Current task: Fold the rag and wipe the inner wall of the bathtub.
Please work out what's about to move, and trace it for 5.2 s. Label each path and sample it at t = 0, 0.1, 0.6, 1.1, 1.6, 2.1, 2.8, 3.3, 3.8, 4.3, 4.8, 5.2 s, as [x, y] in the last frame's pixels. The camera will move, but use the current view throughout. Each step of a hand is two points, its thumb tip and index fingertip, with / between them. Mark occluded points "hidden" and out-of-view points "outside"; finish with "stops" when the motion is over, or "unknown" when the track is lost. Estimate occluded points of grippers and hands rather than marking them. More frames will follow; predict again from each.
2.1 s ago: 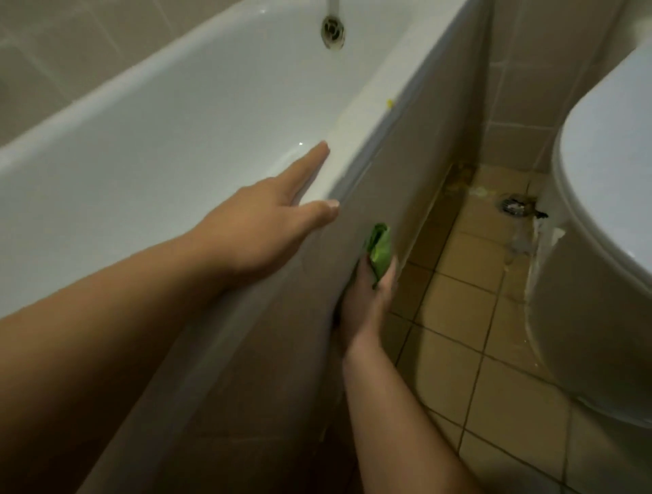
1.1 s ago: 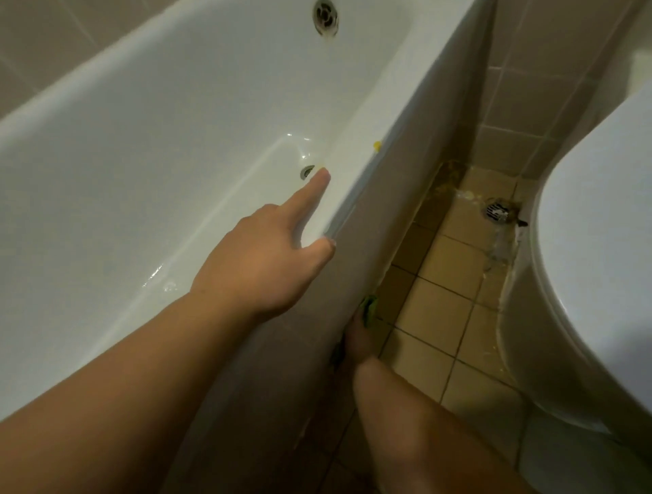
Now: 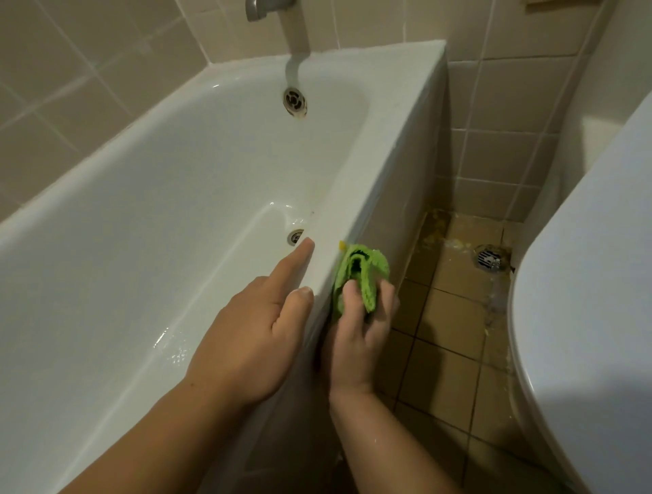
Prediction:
green rag: [360, 275] [358, 261] [366, 227] [381, 251] [385, 322] [381, 224] [373, 364] [360, 309] [369, 333] [376, 276] [390, 314] [396, 170]
left hand: [301, 287]/[310, 230] [303, 281]/[314, 227] [307, 261]/[326, 211] [316, 241]/[327, 196] [364, 223]/[352, 170] [355, 201]/[355, 164] [358, 205]/[348, 164] [314, 282]/[306, 230] [319, 283]/[310, 230] [358, 240]/[336, 186] [376, 198]/[367, 146] [375, 163]/[376, 133]
right hand: [351, 282]/[357, 269] [349, 260]/[354, 254] [338, 225]/[365, 221] [369, 250]/[377, 247] [371, 318]/[381, 319] [388, 237]/[390, 217] [364, 360]/[369, 365] [334, 313]/[361, 291] [358, 332]/[366, 334] [371, 282]/[383, 279] [384, 317]/[380, 323] [382, 175]/[397, 160]

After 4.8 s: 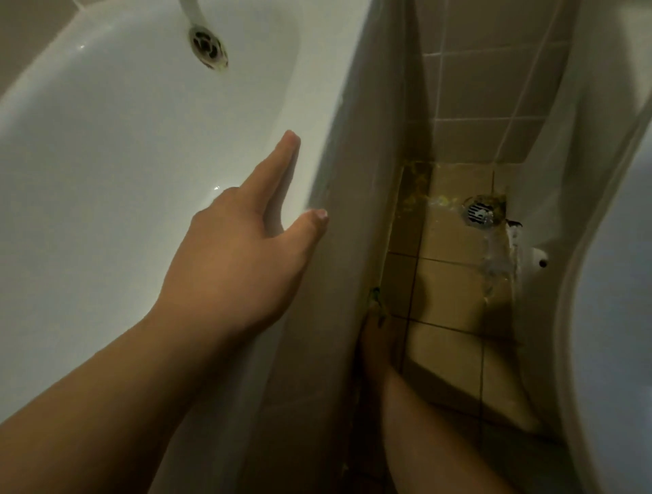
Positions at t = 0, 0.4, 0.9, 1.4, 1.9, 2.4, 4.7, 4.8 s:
green rag: [377, 300] [347, 145] [387, 266] [386, 96] [395, 207] [402, 129] [413, 16] outside
left hand: [321, 200]/[290, 113] [309, 141]/[304, 85] [340, 133]/[316, 54] [351, 112]/[336, 17] [353, 99]/[349, 1] [358, 81]/outside [379, 31]/outside [384, 20]/outside
right hand: [370, 307]/[367, 311] [325, 160]/[347, 127] [375, 263]/[377, 274] [369, 99]/[379, 84] [382, 193]/[389, 206] [391, 126]/[399, 117] [404, 8]/[407, 14] outside/[404, 4]

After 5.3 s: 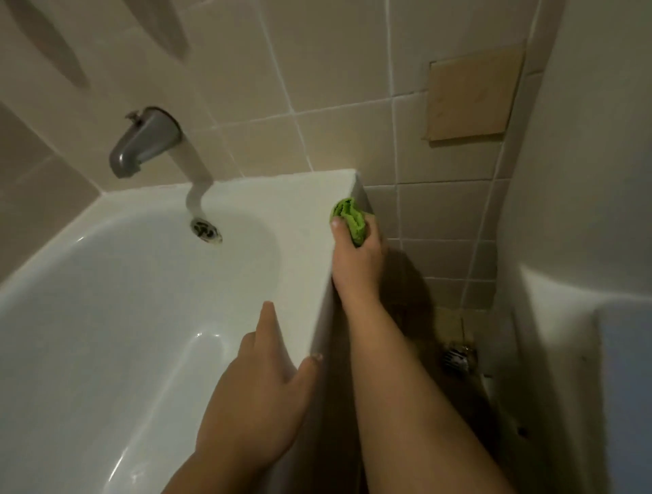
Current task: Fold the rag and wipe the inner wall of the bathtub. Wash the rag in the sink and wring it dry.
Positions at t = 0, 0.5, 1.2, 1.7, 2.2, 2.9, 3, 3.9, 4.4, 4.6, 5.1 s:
green rag: [349, 218] [316, 393] [313, 347] [287, 434] hidden hidden hidden hidden hidden hidden hidden
left hand: [317, 339]/[262, 286] outside outside outside unknown
right hand: [335, 219]/[353, 215] [259, 457]/[306, 396] [261, 423]/[289, 378] outside/[254, 483] unknown

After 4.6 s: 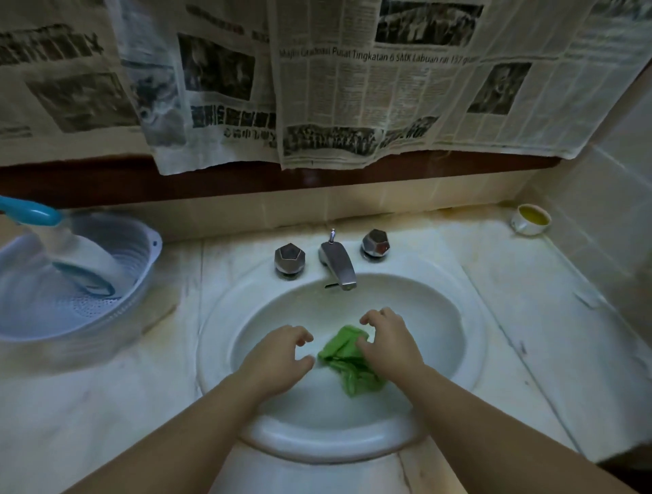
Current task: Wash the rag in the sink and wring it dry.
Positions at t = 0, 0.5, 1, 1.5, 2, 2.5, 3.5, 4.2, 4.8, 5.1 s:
green rag: [348, 359] [348, 359] [348, 359] [348, 359] [348, 359] [348, 359] [348, 359] [351, 360] [348, 375] [348, 371]
left hand: [313, 356]/[312, 337] [343, 276]/[341, 261] [351, 281]/[344, 269] [350, 280]/[342, 266] [353, 309]/[338, 288] [350, 317]/[341, 307] [350, 318]/[347, 319] [339, 334]/[336, 335] [339, 364]/[333, 350] [333, 349]/[327, 343]
right hand: [359, 336]/[361, 324] [337, 229]/[341, 228] [330, 232]/[329, 237] [334, 239]/[330, 231] [365, 241]/[381, 240] [389, 257]/[391, 252] [358, 311]/[356, 298] [350, 339]/[355, 333] [348, 371]/[361, 360] [348, 345]/[363, 349]

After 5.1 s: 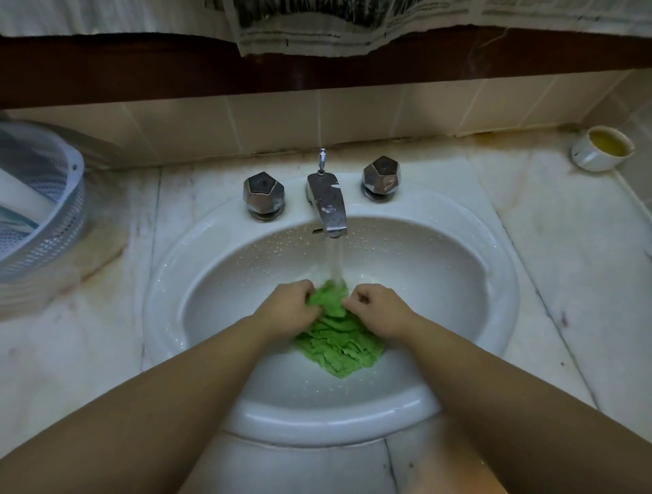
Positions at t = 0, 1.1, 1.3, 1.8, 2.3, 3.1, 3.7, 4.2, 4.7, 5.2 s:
green rag: [337, 332] [333, 293] [337, 281] [335, 285] [335, 272] [328, 278] [330, 268] [330, 259] [334, 270] [327, 264]
left hand: [321, 307]/[314, 299] [322, 305]/[318, 300] [330, 283]/[332, 251] [334, 253]/[334, 252] [329, 255]/[323, 234] [328, 247]/[324, 255] [327, 275]/[325, 251] [356, 283]/[335, 250] [331, 257]/[325, 253] [330, 257]/[324, 254]
right hand: [339, 304]/[356, 309] [332, 298]/[337, 294] [332, 264]/[332, 260] [338, 238]/[335, 258] [340, 253]/[338, 243] [324, 263]/[323, 262] [337, 253]/[333, 258] [353, 231]/[340, 256] [339, 244]/[335, 249] [321, 274]/[330, 235]

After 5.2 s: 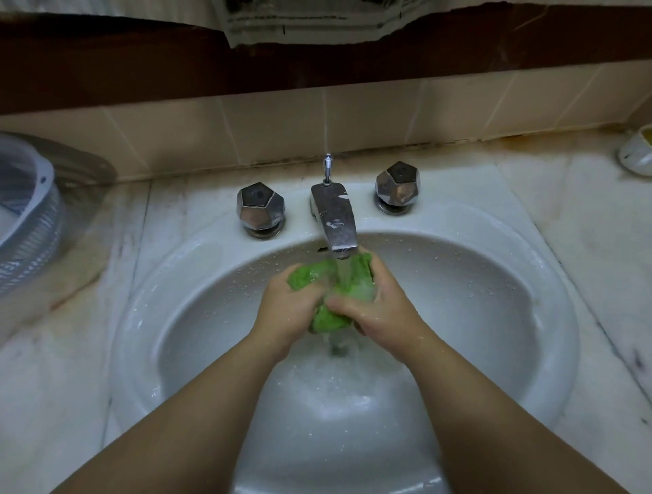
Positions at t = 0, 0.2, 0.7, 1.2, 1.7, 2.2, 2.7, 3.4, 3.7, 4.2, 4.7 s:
green rag: [333, 290] [340, 298] [341, 294] [343, 303] [348, 295] [344, 294] [331, 306] [336, 294] [340, 291] [343, 301] [328, 302]
left hand: [338, 280]/[331, 277] [343, 276]/[342, 275] [347, 287]/[347, 291] [342, 269]/[347, 284] [344, 306]/[351, 290] [342, 297]/[347, 275] [341, 300]/[332, 267] [346, 298]/[325, 244] [339, 275]/[333, 279] [345, 337]/[331, 293] [330, 303]/[325, 288]
right hand: [327, 301]/[338, 254] [347, 267]/[347, 270] [340, 266]/[339, 257] [356, 267]/[344, 287] [363, 274]/[352, 253] [357, 257]/[350, 262] [346, 262]/[343, 279] [348, 254]/[333, 286] [342, 261]/[337, 256] [368, 274]/[349, 261] [347, 307]/[336, 279]

